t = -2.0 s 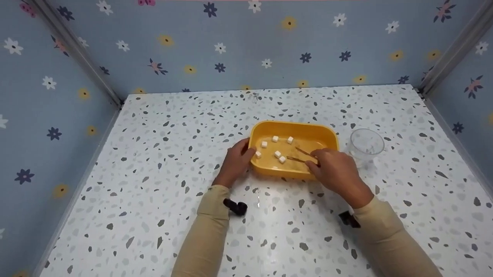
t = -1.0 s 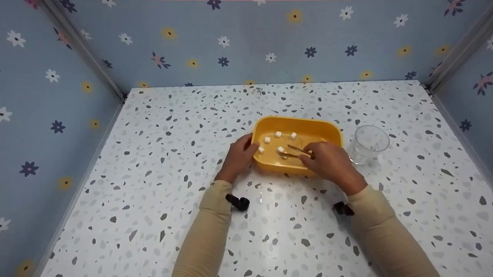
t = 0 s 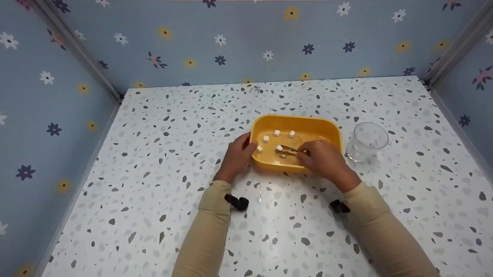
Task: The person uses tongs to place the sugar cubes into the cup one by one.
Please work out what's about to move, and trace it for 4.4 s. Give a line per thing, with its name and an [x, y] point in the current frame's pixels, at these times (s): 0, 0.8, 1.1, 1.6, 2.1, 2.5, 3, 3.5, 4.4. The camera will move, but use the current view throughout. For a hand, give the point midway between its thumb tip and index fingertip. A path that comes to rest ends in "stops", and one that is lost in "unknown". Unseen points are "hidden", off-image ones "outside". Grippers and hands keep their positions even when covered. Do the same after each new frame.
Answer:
metal tongs: [292, 152] [291, 151] [291, 151] [291, 149] [291, 147] [291, 145] [295, 140] [296, 139] [307, 143]
white sugar cube: [279, 148] [279, 147] [279, 147] [278, 144] [278, 143] [278, 140] [282, 133] [283, 131] [293, 135]
right hand: [291, 151] [292, 151] [292, 151] [291, 149] [292, 147] [293, 146] [297, 143] [299, 142] [312, 148]

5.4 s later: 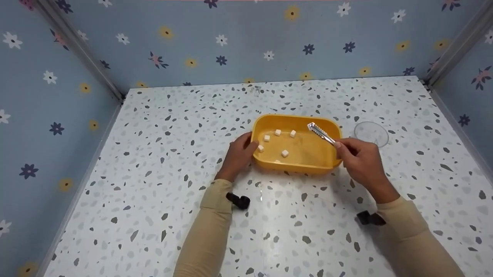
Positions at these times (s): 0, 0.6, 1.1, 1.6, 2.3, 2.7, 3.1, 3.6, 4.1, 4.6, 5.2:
metal tongs: [325, 136] [341, 127] [356, 122] [367, 124] [375, 128] [376, 128] [376, 128] [377, 129] stops
white sugar cube: [311, 126] [328, 116] [343, 110] [352, 113] [359, 118] [360, 118] [361, 118] [362, 119] stops
right hand: [328, 140] [344, 132] [358, 127] [372, 129] [377, 131] [378, 132] [380, 133] [381, 134] stops

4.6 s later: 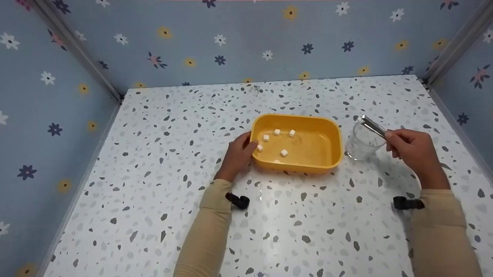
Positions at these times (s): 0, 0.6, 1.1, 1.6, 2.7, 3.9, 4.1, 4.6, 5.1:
metal tongs: [377, 129] [378, 130] [379, 131] [379, 131] [377, 126] [351, 134] [347, 134] [333, 142] [320, 144]
right hand: [379, 135] [382, 136] [383, 133] [383, 133] [381, 132] [355, 137] [351, 137] [338, 143] [324, 143]

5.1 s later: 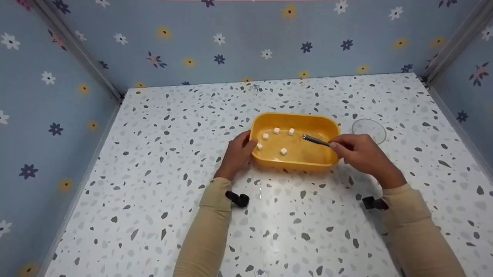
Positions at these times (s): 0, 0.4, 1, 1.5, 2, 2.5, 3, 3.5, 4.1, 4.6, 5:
metal tongs: [319, 142] [314, 142] [308, 139] [303, 138] [300, 140] [298, 143] [298, 148] [298, 151] stops
right hand: [323, 141] [318, 142] [312, 140] [307, 138] [304, 140] [301, 142] [300, 147] [300, 149] stops

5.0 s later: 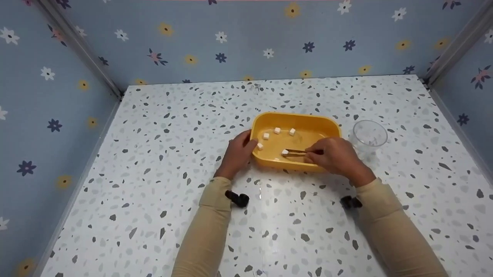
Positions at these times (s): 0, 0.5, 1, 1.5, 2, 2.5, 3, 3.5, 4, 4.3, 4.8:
metal tongs: [299, 153] [299, 152] [299, 149] [299, 147] [300, 144] [302, 142] [303, 142] [306, 140] [308, 139] [310, 139] [321, 139]
white sugar cube: [284, 152] [285, 150] [285, 146] [284, 143] [286, 139] [286, 138] [287, 137] [290, 135] [292, 133] [293, 133] [306, 131]
right hand: [299, 151] [300, 151] [301, 148] [302, 146] [304, 144] [306, 142] [308, 141] [311, 141] [315, 142] [318, 143] [327, 143]

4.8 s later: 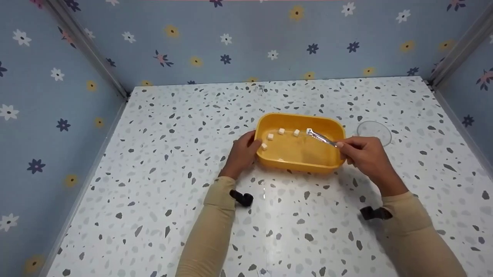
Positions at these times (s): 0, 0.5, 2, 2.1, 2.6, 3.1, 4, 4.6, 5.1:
metal tongs: [325, 139] [334, 140] [381, 134] [381, 136] [386, 135] [385, 137] [386, 133] [384, 131] [381, 131]
white sugar cube: [310, 132] [319, 131] [365, 124] [365, 126] [369, 125] hidden hidden hidden hidden
right hand: [331, 143] [340, 144] [385, 139] [385, 140] [390, 140] [390, 141] [389, 139] [387, 137] [384, 137]

